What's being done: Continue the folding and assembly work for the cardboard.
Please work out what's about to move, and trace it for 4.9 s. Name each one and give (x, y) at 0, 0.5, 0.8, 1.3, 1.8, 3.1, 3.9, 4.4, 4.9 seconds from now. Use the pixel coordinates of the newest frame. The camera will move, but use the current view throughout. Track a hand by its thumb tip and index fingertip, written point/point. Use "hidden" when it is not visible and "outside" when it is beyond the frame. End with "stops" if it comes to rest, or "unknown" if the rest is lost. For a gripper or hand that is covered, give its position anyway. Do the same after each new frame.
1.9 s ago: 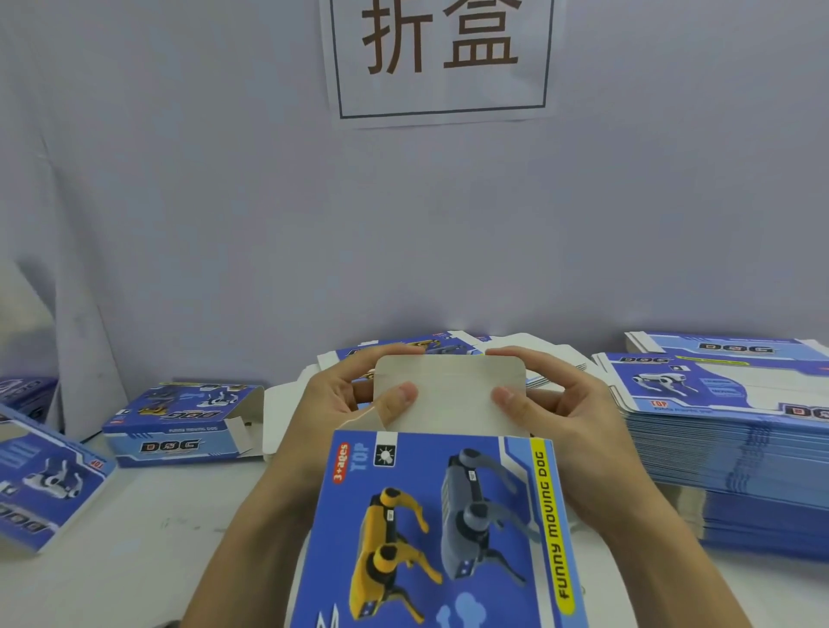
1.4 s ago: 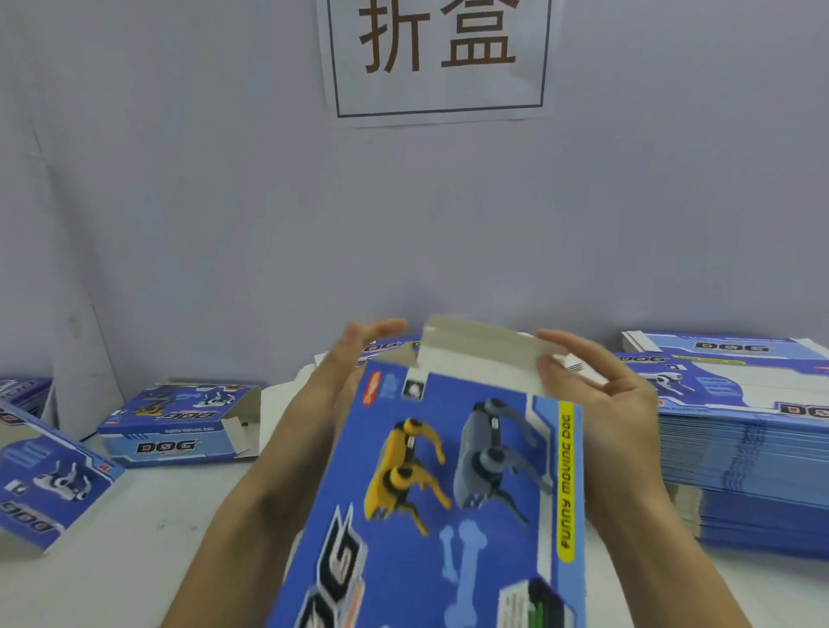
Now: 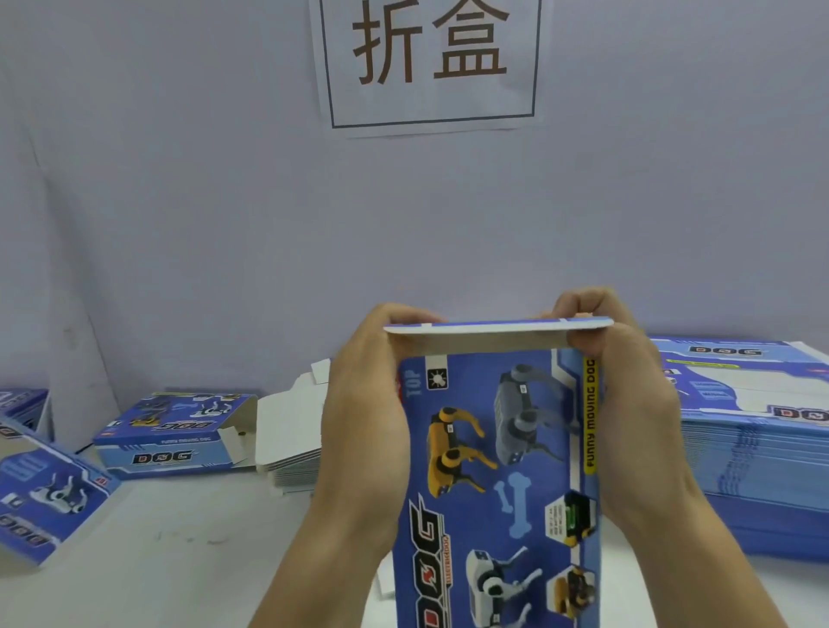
blue robot dog cardboard box: (499, 492) (501, 481) (501, 486) (493, 484) (380, 347) (469, 447) (463, 498) (472, 517) (463, 511)
left hand: (411, 328)/(456, 323) (421, 321)/(443, 306) (411, 334)/(447, 327) (469, 342)/(457, 357) (241, 283)/(232, 309) (418, 341)/(407, 272) (380, 337)/(389, 329) (394, 329)/(392, 306) (356, 354)/(400, 363)
right hand: (574, 336)/(546, 333) (563, 312)/(531, 310) (566, 326)/(536, 325) (573, 306)/(526, 341) (580, 294)/(546, 294) (490, 382)/(532, 266) (494, 371)/(484, 385) (504, 360)/(486, 323) (541, 344)/(479, 363)

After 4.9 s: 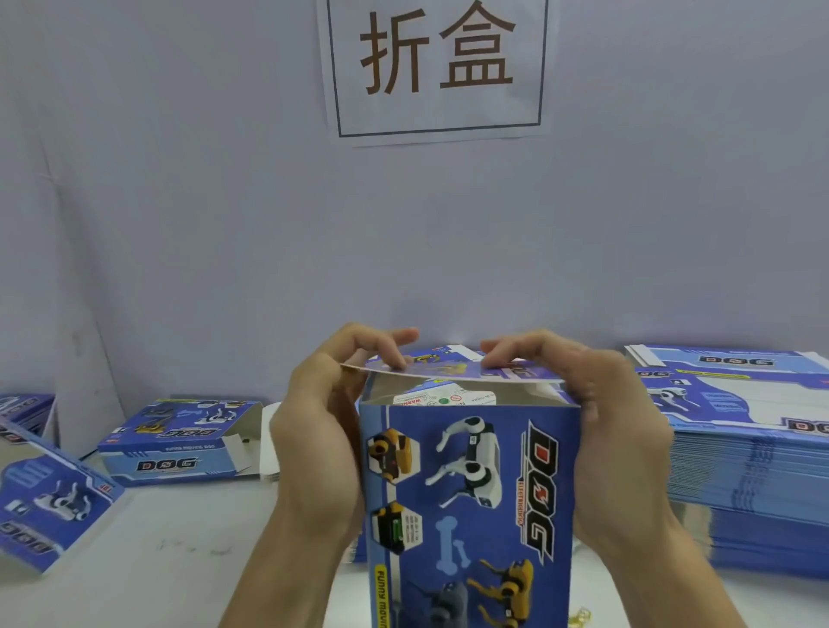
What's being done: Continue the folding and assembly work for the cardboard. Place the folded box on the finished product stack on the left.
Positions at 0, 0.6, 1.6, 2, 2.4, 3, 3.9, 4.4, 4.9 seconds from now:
blue robot dog cardboard box: (470, 524) (480, 523) (482, 496) (475, 496) (479, 506) (489, 505) (46, 411) stops
blue robot dog cardboard box: (434, 357) (434, 357) (434, 357) (434, 357) (434, 357) (426, 375) (420, 389) (422, 396) (420, 359)
left hand: (362, 365)/(408, 375) (395, 358)/(425, 363) (419, 381)/(425, 361) (399, 359)/(425, 345) (406, 354)/(433, 366) (417, 356)/(420, 338) (416, 425)/(406, 377) (429, 434)/(412, 417) (384, 382)/(402, 380)
right hand: (550, 356)/(487, 375) (493, 361)/(479, 344) (508, 356)/(497, 350) (542, 358)/(509, 344) (557, 355)/(509, 372) (530, 364)/(510, 350) (529, 406)/(510, 391) (510, 412)/(518, 401) (511, 401)/(527, 393)

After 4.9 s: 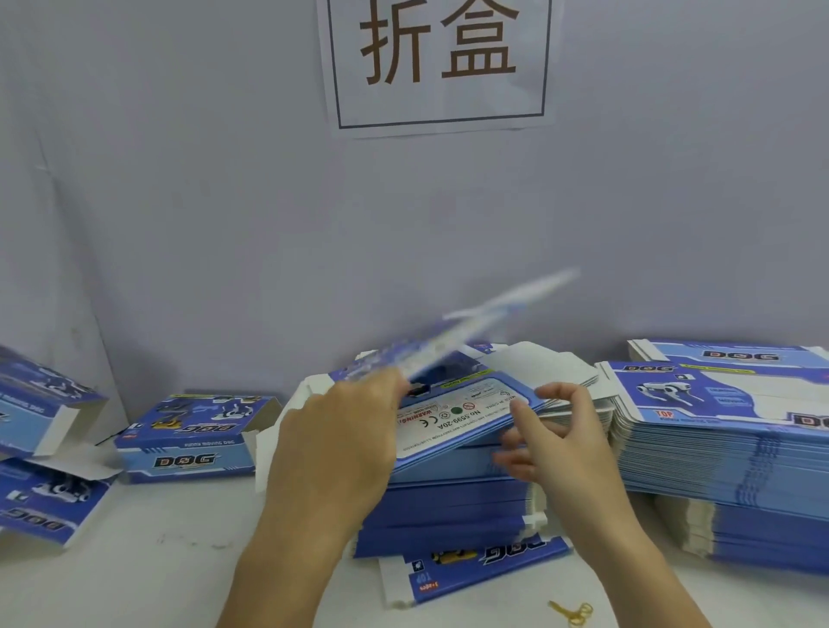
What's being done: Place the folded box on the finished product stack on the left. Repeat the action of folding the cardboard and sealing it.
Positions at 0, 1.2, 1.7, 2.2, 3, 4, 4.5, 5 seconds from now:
blue robot dog cardboard box: (421, 352) (457, 366) (436, 348) (473, 335) (391, 347) (452, 438) (473, 455) (470, 494)
left hand: (385, 376)/(403, 374) (409, 378)/(425, 331) unknown
right hand: (513, 395)/(529, 388) (439, 454)/(457, 312) (438, 446)/(464, 294) (514, 405)/(511, 296) (486, 422)/(439, 331) (485, 361)/(463, 332) (505, 389)/(538, 310) (510, 382)/(511, 331)

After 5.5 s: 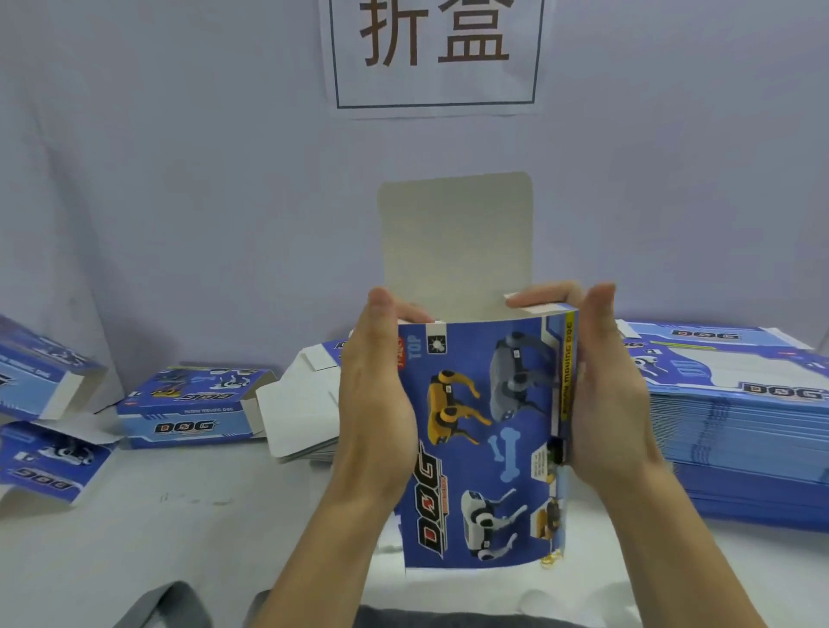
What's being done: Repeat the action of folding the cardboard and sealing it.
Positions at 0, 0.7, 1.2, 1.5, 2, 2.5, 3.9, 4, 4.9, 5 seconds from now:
blue robot dog cardboard box: (482, 438) (475, 461) (484, 440) (457, 439) (429, 507) (421, 530) (479, 435) (485, 440) (491, 427) (491, 430)
left hand: (392, 292)/(436, 339) (412, 302)/(422, 319) (382, 258)/(385, 271) (388, 301)/(406, 321) (388, 350)/(407, 364) (390, 359)/(401, 327) (405, 254)/(450, 313) (418, 276)/(429, 339) (414, 268)/(440, 267) (412, 275)/(441, 278)
right hand: (579, 285)/(507, 316) (529, 303)/(494, 313) (543, 259)/(515, 227) (493, 283)/(488, 291) (495, 366)/(471, 374) (490, 351)/(485, 327) (572, 253)/(534, 314) (559, 267)/(521, 304) (561, 272)/(534, 279) (556, 275)/(531, 279)

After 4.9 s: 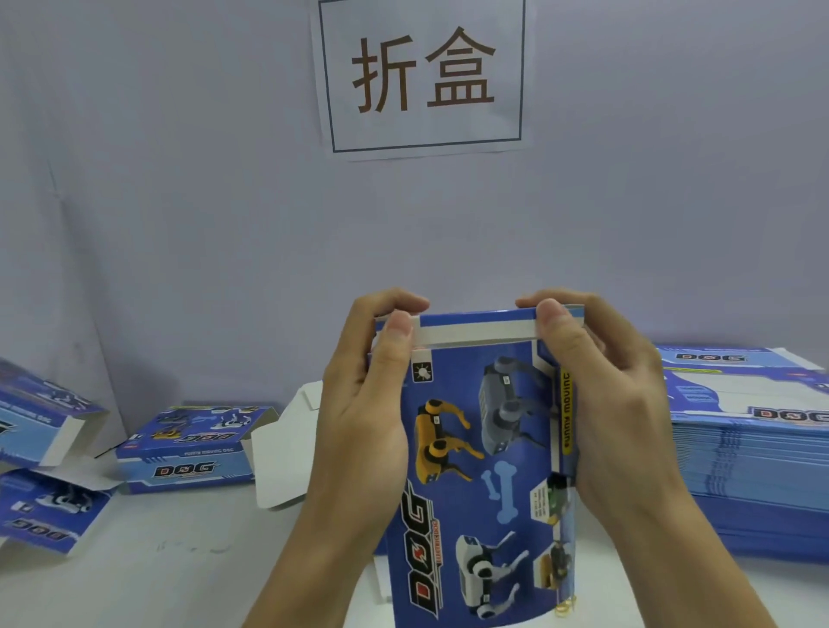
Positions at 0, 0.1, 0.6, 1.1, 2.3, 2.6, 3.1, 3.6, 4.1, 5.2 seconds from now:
blue robot dog cardboard box: (484, 469) (484, 472) (465, 472) (451, 476) (453, 475) (403, 373) (494, 310) (473, 452) (472, 448) (464, 527)
left hand: (401, 309)/(426, 307) (399, 315)/(428, 317) (450, 328)/(433, 327) (434, 344)/(414, 326) (434, 344)/(440, 334) (302, 272)/(295, 285) (413, 341)/(379, 324) (401, 335)/(382, 284) (407, 337)/(389, 260) (376, 340)/(397, 380)
right hand: (546, 307)/(521, 314) (542, 310)/(519, 314) (541, 327)/(527, 327) (514, 324)/(500, 329) (523, 349)/(499, 350) (526, 322)/(559, 275) (505, 332)/(460, 320) (489, 446)/(465, 371) (475, 415)/(512, 278) (521, 327)/(475, 347)

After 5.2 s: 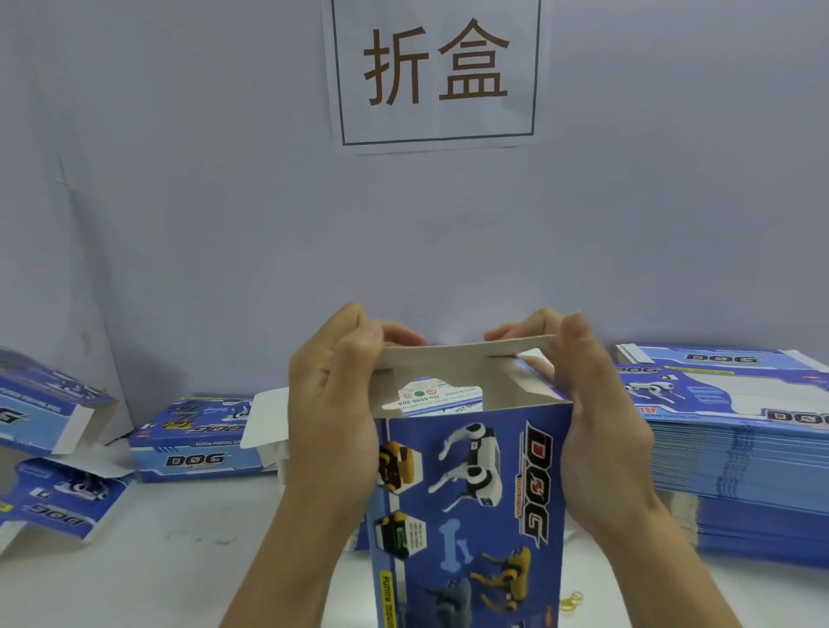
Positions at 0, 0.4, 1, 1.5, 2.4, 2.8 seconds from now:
blue robot dog cardboard box: (470, 524) (487, 540) (494, 580) (527, 559) outside hidden
blue robot dog cardboard box: hidden hidden hidden hidden (408, 392) (441, 356)
left hand: (391, 332)/(412, 373) (404, 309)/(438, 302) (411, 340)/(425, 303) (430, 351)/(433, 303) (407, 420)/(386, 398) (410, 378)/(413, 396)
right hand: (539, 322)/(489, 342) (542, 282)/(487, 305) (522, 343)/(504, 303) (539, 333)/(537, 319) (551, 380)/(519, 366) (493, 354)/(470, 391)

